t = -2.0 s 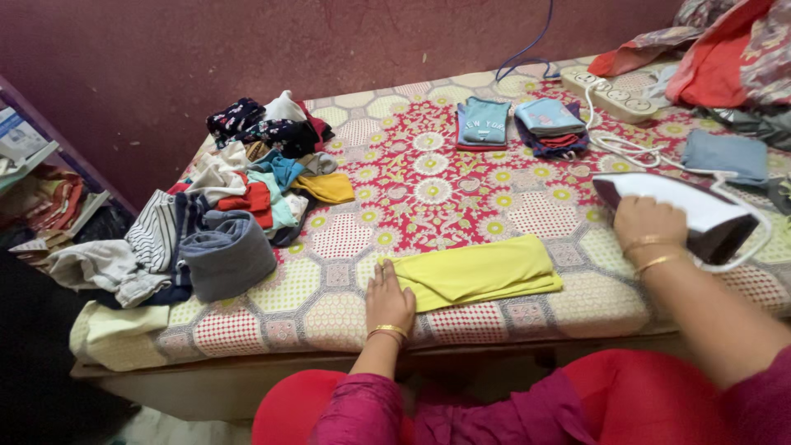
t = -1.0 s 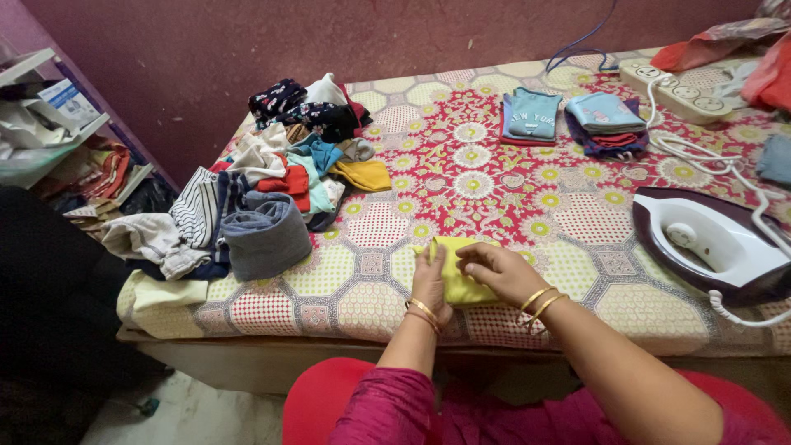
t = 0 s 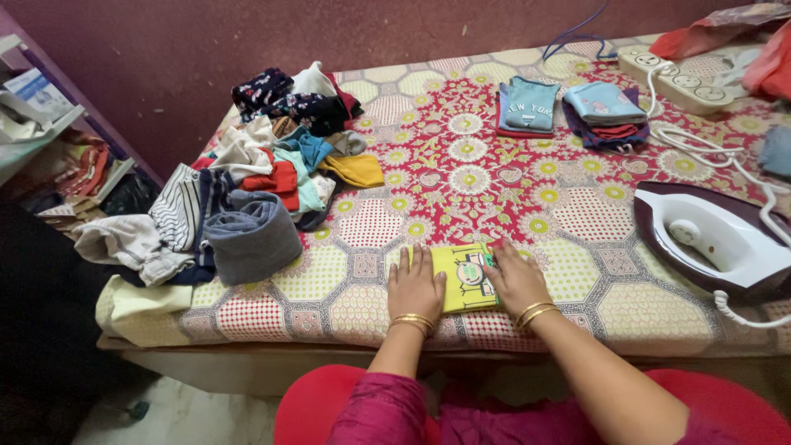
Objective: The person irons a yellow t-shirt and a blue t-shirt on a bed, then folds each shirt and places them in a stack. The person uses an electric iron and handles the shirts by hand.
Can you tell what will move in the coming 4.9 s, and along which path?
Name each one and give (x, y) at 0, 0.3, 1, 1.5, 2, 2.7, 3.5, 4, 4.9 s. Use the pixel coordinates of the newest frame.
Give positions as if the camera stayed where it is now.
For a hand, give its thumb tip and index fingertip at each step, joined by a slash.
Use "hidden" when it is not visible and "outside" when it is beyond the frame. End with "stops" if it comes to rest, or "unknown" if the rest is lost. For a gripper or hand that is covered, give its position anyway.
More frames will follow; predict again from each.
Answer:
yellow printed t-shirt: (460, 277) (461, 272) (539, 143) (534, 93) stops
blue t-shirt: (308, 147) (308, 147) (308, 147) (308, 147) (308, 147) (308, 147) (309, 150) (509, 198) (569, 238)
left hand: (442, 273)/(425, 247) (444, 271)/(423, 244) (463, 203)/(438, 185) (460, 206)/(438, 185) (409, 188)/(381, 177) (343, 166)/(339, 170) (297, 137)/(292, 137) (496, 117)/(489, 112) (558, 190)/(556, 169)
right hand: (486, 266)/(495, 246) (476, 274)/(490, 263) (546, 114)/(547, 94) (530, 129)/(523, 116) (436, 215)/(437, 196) (439, 209)/(437, 203) (440, 210)/(438, 203) (557, 265)/(556, 238) (652, 221)/(647, 207)

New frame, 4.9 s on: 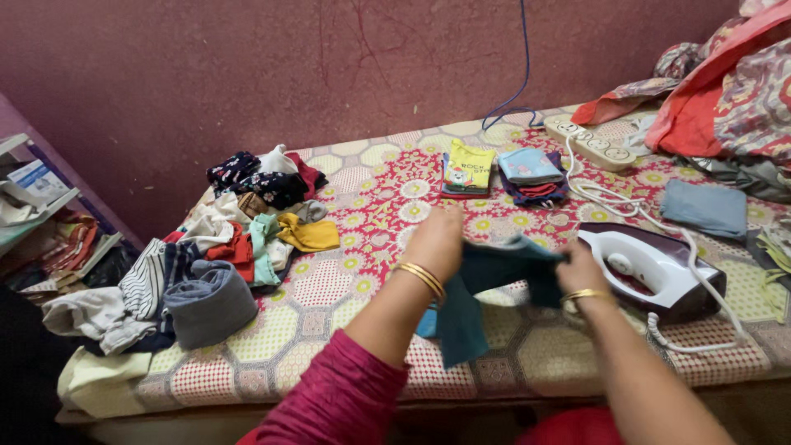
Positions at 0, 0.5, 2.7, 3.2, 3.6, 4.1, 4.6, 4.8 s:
white and maroon electric iron: (648, 268) (648, 268) (650, 272) (482, 288) (479, 317) (461, 289) (459, 305) (462, 326)
blue t-shirt: (484, 282) (505, 203) (434, 248) stops
left hand: (458, 242)/(456, 224) (442, 163)/(441, 153) unknown
right hand: (559, 263)/(555, 251) (605, 165)/(610, 153) (603, 279)/(616, 270) (466, 271)/(477, 261) (464, 300)/(468, 288) (456, 273)/(457, 265) (458, 290)/(461, 280) (461, 312)/(464, 301)

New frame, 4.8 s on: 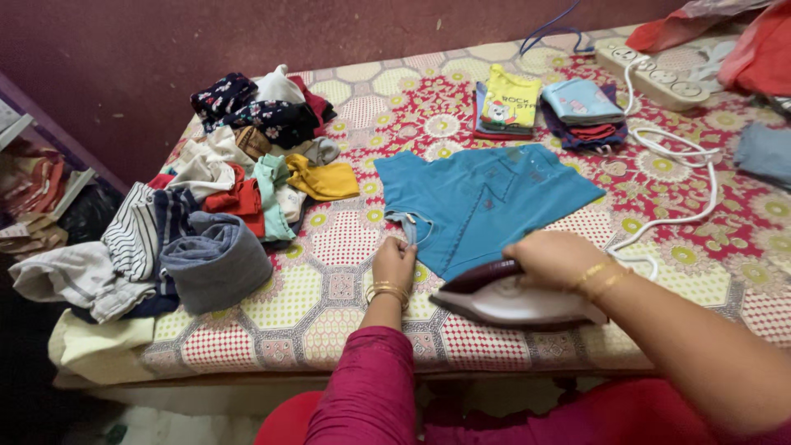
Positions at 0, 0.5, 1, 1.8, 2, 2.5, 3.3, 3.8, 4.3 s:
white and maroon electric iron: (519, 297) (689, 250) (720, 226) (713, 225) (713, 225) (713, 225) (718, 234) (639, 267) (575, 267)
blue t-shirt: (482, 204) (482, 204) (482, 204) (438, 216) (384, 222) (455, 242) (446, 248) stops
left hand: (414, 246)/(403, 248) (417, 250)/(410, 240) (415, 254)/(423, 239) (343, 224)/(337, 216) (321, 164)/(304, 151) (491, 196)/(483, 186) (527, 290)/(530, 280) (483, 283)/(483, 270) (479, 279)/(475, 273)
right hand: (519, 281)/(519, 267) (700, 222)/(702, 216) (669, 236)/(675, 225) (434, 240)/(433, 232) (450, 212)/(447, 182) (561, 259)/(550, 254) (659, 257)/(664, 245) (638, 249)/(639, 223) (567, 246)/(569, 233)

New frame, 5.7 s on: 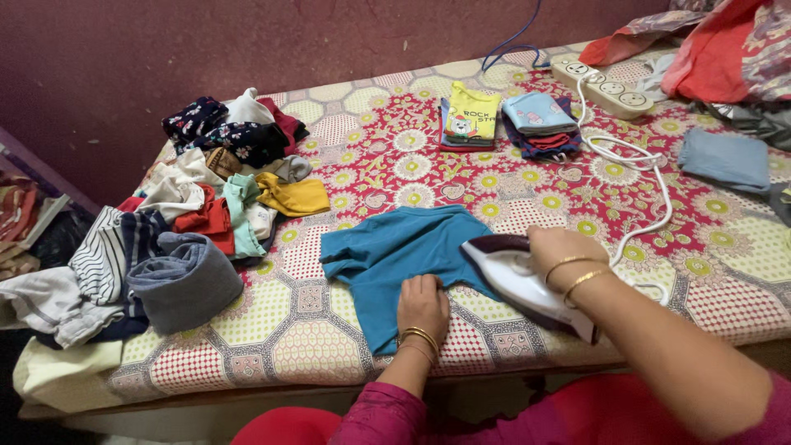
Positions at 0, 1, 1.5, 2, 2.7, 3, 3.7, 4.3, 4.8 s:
white and maroon electric iron: (529, 282) (633, 218) (633, 218) (633, 218) (633, 218) (633, 218) (633, 218) (633, 218) (600, 219)
blue t-shirt: (403, 257) (403, 257) (421, 270) (435, 250) (476, 264) (442, 183) (395, 233) (391, 238) (391, 238)
left hand: (441, 291)/(438, 285) (420, 275)/(420, 269) (341, 257)/(325, 264) (464, 251)/(458, 240) (416, 265)/(407, 252) (387, 158)/(372, 149) (428, 295)/(425, 272) (474, 313)/(479, 302) (422, 290)/(419, 277)
right hand: (535, 255)/(542, 249) (463, 263)/(466, 236) (450, 283)/(453, 257) (497, 249)/(477, 251) (543, 237)/(535, 224) (500, 159)/(500, 135) (498, 265)/(492, 252) (542, 271)/(542, 254) (582, 227)/(593, 213)

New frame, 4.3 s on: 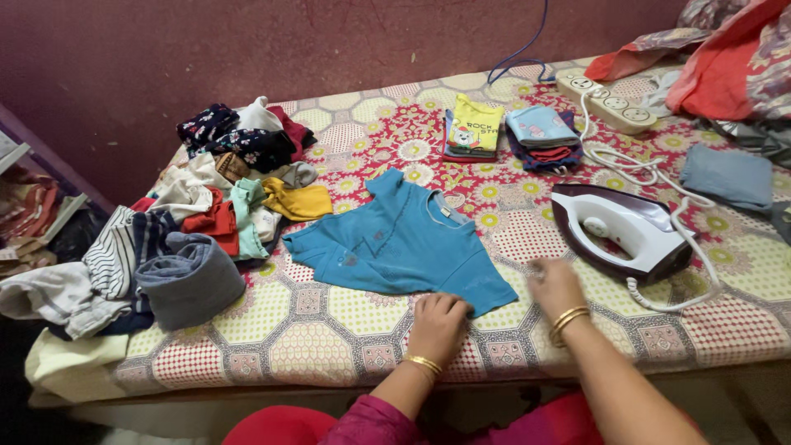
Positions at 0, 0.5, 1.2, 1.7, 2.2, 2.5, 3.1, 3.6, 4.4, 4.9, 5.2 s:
white and maroon electric iron: (620, 231) (589, 231) (463, 276) (445, 291) (485, 288) (571, 245) (617, 231) (617, 231) (617, 231) (617, 231) (613, 237)
blue t-shirt: (398, 245) (398, 245) (398, 245) (398, 245) (398, 245) (398, 245) (398, 245) (383, 237) (435, 167) (430, 246) (422, 244)
left hand: (463, 319)/(468, 308) (413, 294)/(410, 282) (392, 293)/(390, 284) (391, 293)/(389, 284) (392, 295)/(388, 286) (394, 295)/(390, 285) (420, 272)/(423, 262) (458, 241)/(471, 213) (403, 157)/(403, 136) (385, 271)/(372, 269) (409, 272)/(378, 274)
right hand: (533, 280)/(533, 264) (572, 238)/(584, 225) (455, 264)/(464, 250) (448, 270)/(465, 258) (487, 268)/(504, 253) (584, 206)/(589, 206) (484, 281)/(508, 266) (479, 290)/(504, 285) (500, 198)/(501, 191) (487, 314)/(490, 308) (577, 259)/(583, 241)

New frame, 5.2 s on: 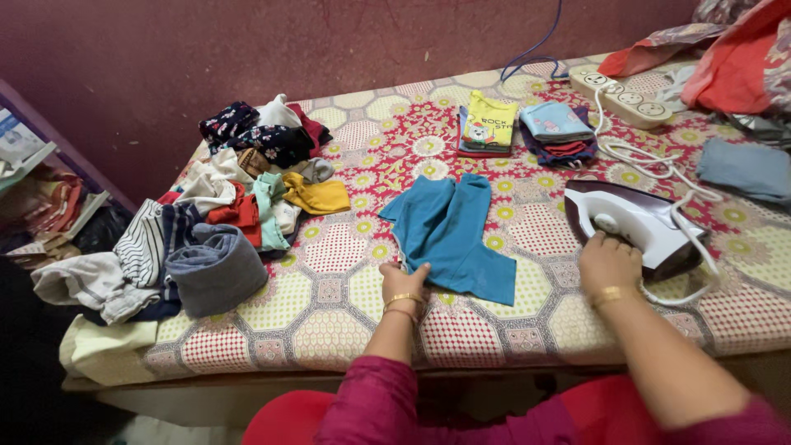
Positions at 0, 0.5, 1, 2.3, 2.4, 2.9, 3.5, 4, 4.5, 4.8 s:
white and maroon electric iron: (633, 227) (544, 279) (476, 240) (580, 257) (606, 246) (644, 235) stops
blue t-shirt: (447, 235) (447, 235) (447, 235) (447, 235) (447, 235) (447, 235) (420, 238) (407, 246) (426, 241) (465, 212)
left hand: (428, 263)/(397, 265) (416, 269)/(397, 261) (407, 271)/(389, 264) (404, 271)/(389, 265) (405, 271)/(390, 265) (407, 271)/(388, 265) (393, 271)/(385, 267) (365, 284)/(360, 282) (369, 271)/(365, 267) (359, 207)/(359, 202)
right hand: (595, 250)/(602, 232) (542, 263)/(549, 246) (488, 213)/(489, 211) (595, 220)/(593, 218) (627, 209)/(626, 209) (600, 247)/(607, 231) (512, 274)/(511, 254) (475, 222)/(470, 208) (527, 229)/(522, 223) (564, 176)/(562, 167)

